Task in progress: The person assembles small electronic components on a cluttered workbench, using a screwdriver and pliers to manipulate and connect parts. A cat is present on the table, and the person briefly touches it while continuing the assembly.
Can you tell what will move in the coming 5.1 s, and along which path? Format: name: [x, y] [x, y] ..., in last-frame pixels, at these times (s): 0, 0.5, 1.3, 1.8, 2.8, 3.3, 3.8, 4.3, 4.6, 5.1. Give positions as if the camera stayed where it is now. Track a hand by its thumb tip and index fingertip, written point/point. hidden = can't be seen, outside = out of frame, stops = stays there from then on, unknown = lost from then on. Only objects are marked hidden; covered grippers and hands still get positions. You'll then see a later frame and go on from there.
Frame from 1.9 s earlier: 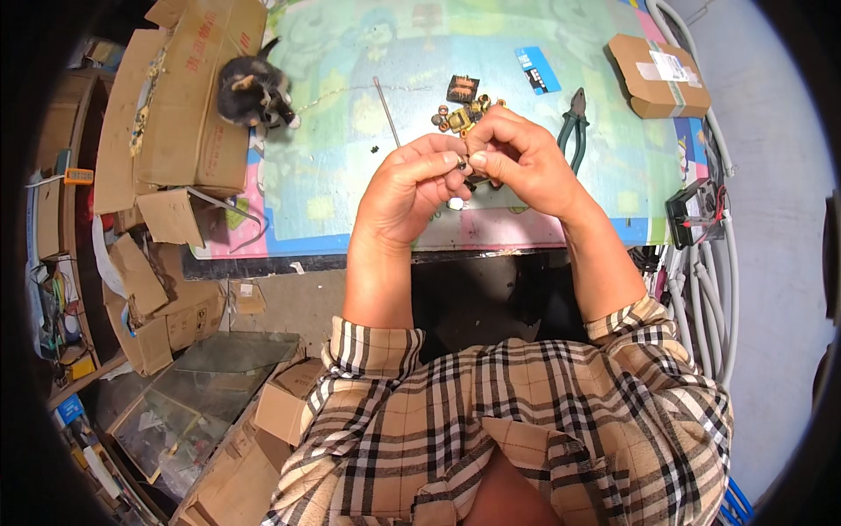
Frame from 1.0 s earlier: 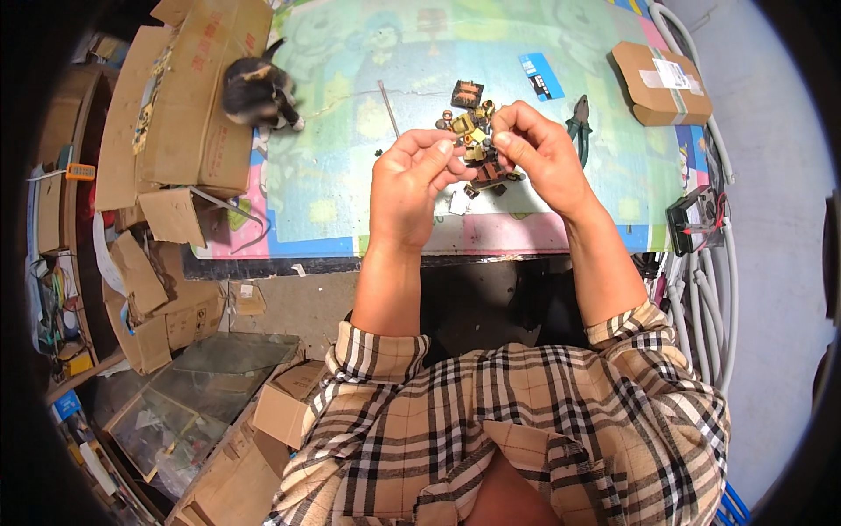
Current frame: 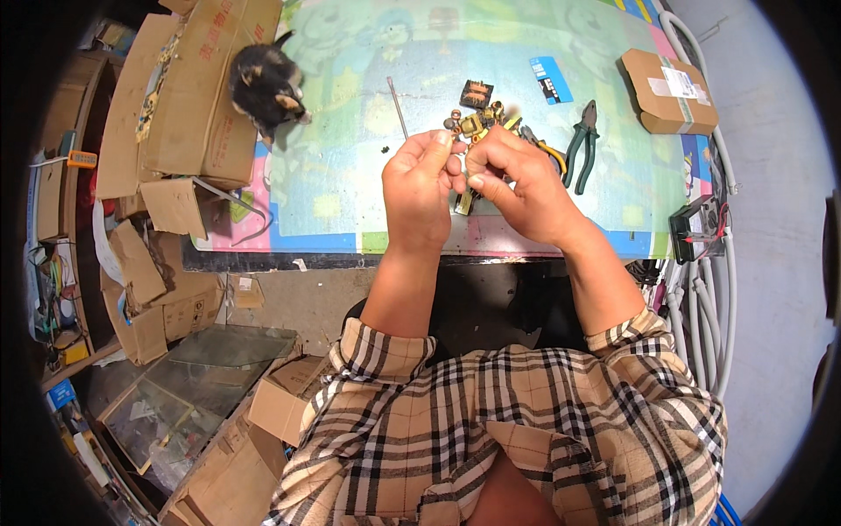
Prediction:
small copper-wound coil: [469, 178] [468, 183] [477, 156] [490, 130] [477, 143] [475, 146] [478, 143] [481, 141] stops
thin copper wire strand: [459, 156] [458, 158] [466, 147] [471, 135] hidden hidden [467, 150] [467, 147] [463, 145] [459, 143]
left hand: [440, 134]/[452, 137] [442, 137]/[444, 132] [452, 139]/[442, 130] [450, 141]/[443, 124] [478, 152]/[473, 146] [474, 152]/[471, 158] [457, 151]/[459, 155] [448, 152]/[452, 154] [441, 144]/[442, 146] [430, 143]/[429, 150]
right hand: [476, 179]/[479, 171] [472, 186]/[479, 178] [476, 150]/[475, 155] [495, 130]/[485, 136] [482, 140]/[478, 150] [478, 143]/[478, 149] [481, 142]/[482, 152] [488, 148]/[492, 137] [488, 149]/[494, 136] [495, 145]/[494, 134]

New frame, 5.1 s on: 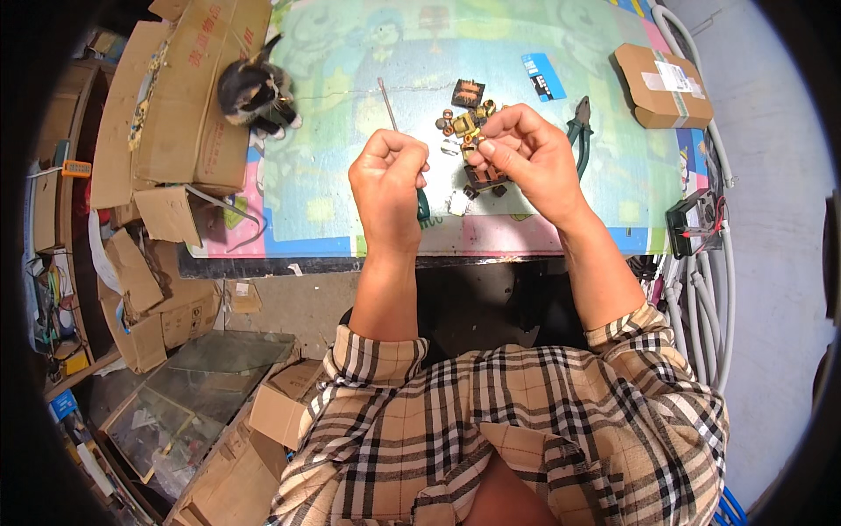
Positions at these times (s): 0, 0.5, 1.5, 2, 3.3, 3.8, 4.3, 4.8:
small copper-wound coil: [478, 141] [473, 144] [474, 134] [474, 139] [468, 143] [469, 148] [491, 135] [499, 127]
thin copper wire strand: [451, 143] [455, 143] [464, 142] [451, 139] [460, 142] [464, 139] [469, 137] [470, 135]
left hand: [421, 144]/[420, 151] [454, 149]/[453, 130] [452, 147]/[455, 151] [425, 135]/[433, 140] [451, 139]/[458, 147] [455, 143]/[461, 151] [447, 137]/[451, 144] [439, 139]/[444, 148]
right hand: [487, 145]/[486, 133] [479, 153]/[481, 141] [486, 135]/[472, 129] [481, 137]/[473, 136] [478, 144]/[476, 133] [474, 146]/[470, 141] [498, 124]/[484, 126] [506, 121]/[491, 119]

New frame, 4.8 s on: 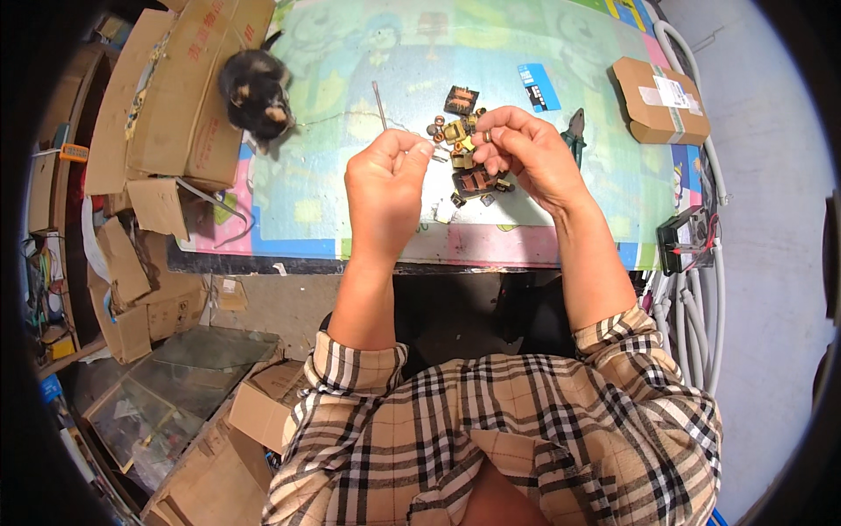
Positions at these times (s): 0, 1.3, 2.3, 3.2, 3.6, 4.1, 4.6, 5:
small copper-wound coil: [488, 135] [492, 127] [472, 154] [481, 141] [496, 128] [516, 116] [518, 122] [528, 117]
thin copper wire strand: [457, 142] [415, 140] [465, 154] [460, 142] [462, 137] [464, 130] [444, 128] [426, 124]
left hand: [426, 145]/[430, 155] [338, 145]/[338, 140] [458, 156]/[459, 163] [437, 145]/[441, 149] [422, 148]/[424, 154] [418, 143]/[421, 149] [374, 133]/[376, 137] [324, 128]/[325, 130]
right hand: [495, 130]/[481, 127] [498, 136]/[500, 121] [479, 160]/[477, 139] [486, 146]/[486, 123] [500, 133]/[502, 113] [520, 120]/[512, 107] [522, 126]/[514, 110] [533, 119]/[525, 106]

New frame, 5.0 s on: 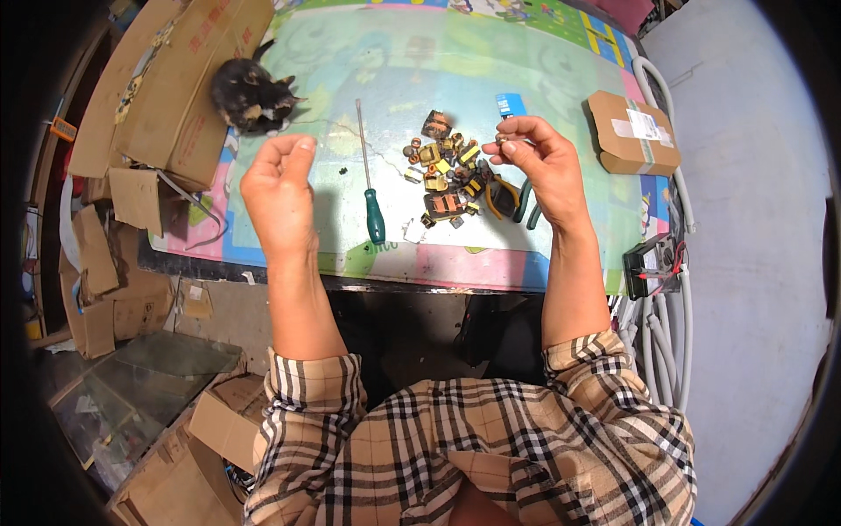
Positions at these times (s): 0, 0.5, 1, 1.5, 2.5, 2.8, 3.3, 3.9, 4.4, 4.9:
small copper-wound coil: [502, 141] [519, 136] [527, 135] [455, 172] [465, 156] [461, 158] [462, 164] [474, 149] [446, 165] [448, 165]
thin copper wire strand: [405, 141] [373, 141] [358, 149] [387, 151] [439, 158] [438, 153] [433, 151] [439, 145] [429, 155] [418, 151]
left hand: [308, 135]/[308, 138] [222, 156]/[223, 157] [191, 179]/[193, 178] [400, 149]/[405, 156] [412, 158]/[420, 167] [411, 147]/[418, 155] [404, 139]/[410, 147] [404, 138]/[410, 148] [411, 145]/[416, 154] [386, 134]/[393, 142]
right hand: [506, 143]/[500, 130] [525, 137]/[519, 123] [532, 135]/[529, 121] [466, 172]/[462, 155] [470, 160]/[469, 146] [471, 161]/[469, 148] [471, 166]/[468, 149] [482, 153]/[481, 139] [457, 171]/[452, 148] [456, 162]/[443, 163]

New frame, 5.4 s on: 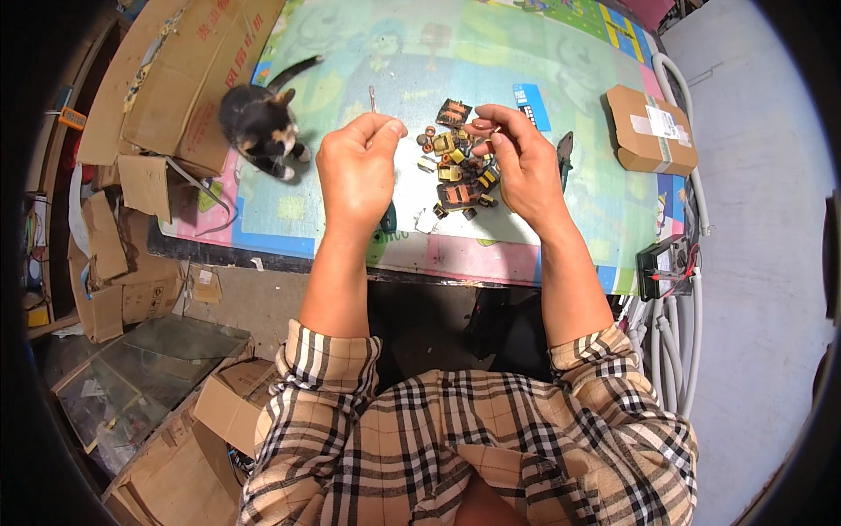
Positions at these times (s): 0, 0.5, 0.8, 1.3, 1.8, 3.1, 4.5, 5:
small copper-wound coil: [491, 133] [507, 126] [515, 122] [460, 152] [468, 151] [479, 135] [473, 147] [496, 136]
thin copper wire strand: [444, 130] [469, 133] [474, 136] [422, 130] [461, 156] [473, 147] [450, 137] [458, 137]
left hand: [394, 126]/[397, 135] [430, 139]/[425, 143] [433, 147]/[424, 165] [375, 107]/[393, 110] [455, 163]/[455, 175] [466, 158]/[469, 162] [424, 126]/[436, 135] [420, 129]/[429, 141]
right hand: [498, 134]/[481, 113] [512, 129]/[504, 111] [516, 125]/[516, 116] [466, 152]/[468, 150] [475, 150]/[472, 141] [489, 131]/[477, 130] [481, 148]/[480, 140] [511, 137]/[486, 124]

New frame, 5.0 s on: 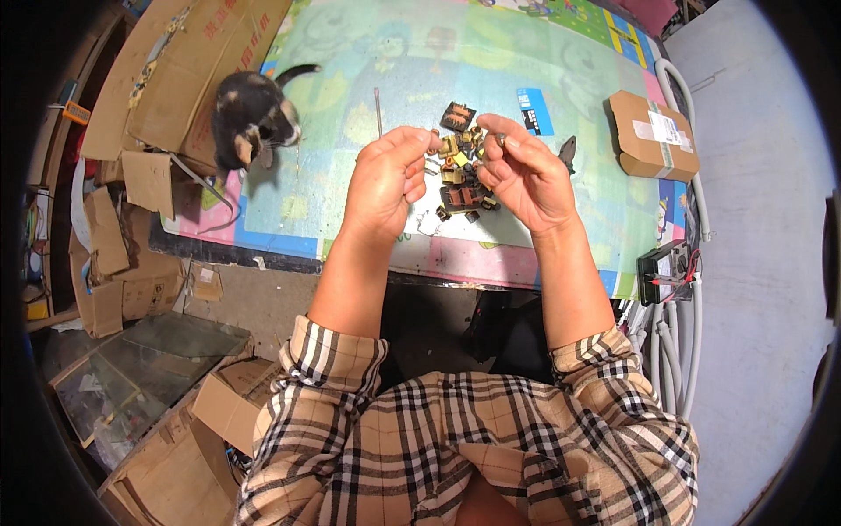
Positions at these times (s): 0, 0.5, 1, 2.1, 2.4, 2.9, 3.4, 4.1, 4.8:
small copper-wound coil: [501, 139] [491, 135] [504, 131] [499, 139] [498, 134] [454, 169] [476, 149] [461, 161] [471, 154]
thin copper wire strand: [464, 139] [460, 137] [462, 133] [443, 132] [442, 130] [455, 143] [467, 156] stops
left hand: [426, 131]/[435, 143] [427, 130]/[435, 143] [418, 127]/[426, 141] [379, 117]/[391, 129] [384, 117]/[395, 129] [368, 108]/[382, 89] [457, 161]/[457, 160] [454, 156]/[449, 168] [451, 154]/[447, 167]
right hand: [515, 140]/[491, 127] [499, 129]/[487, 134] [514, 125]/[508, 123] [506, 142]/[496, 127] [503, 137]/[498, 121] [470, 173]/[463, 155] [483, 146]/[476, 144] [467, 156]/[461, 157] [480, 152]/[472, 151]

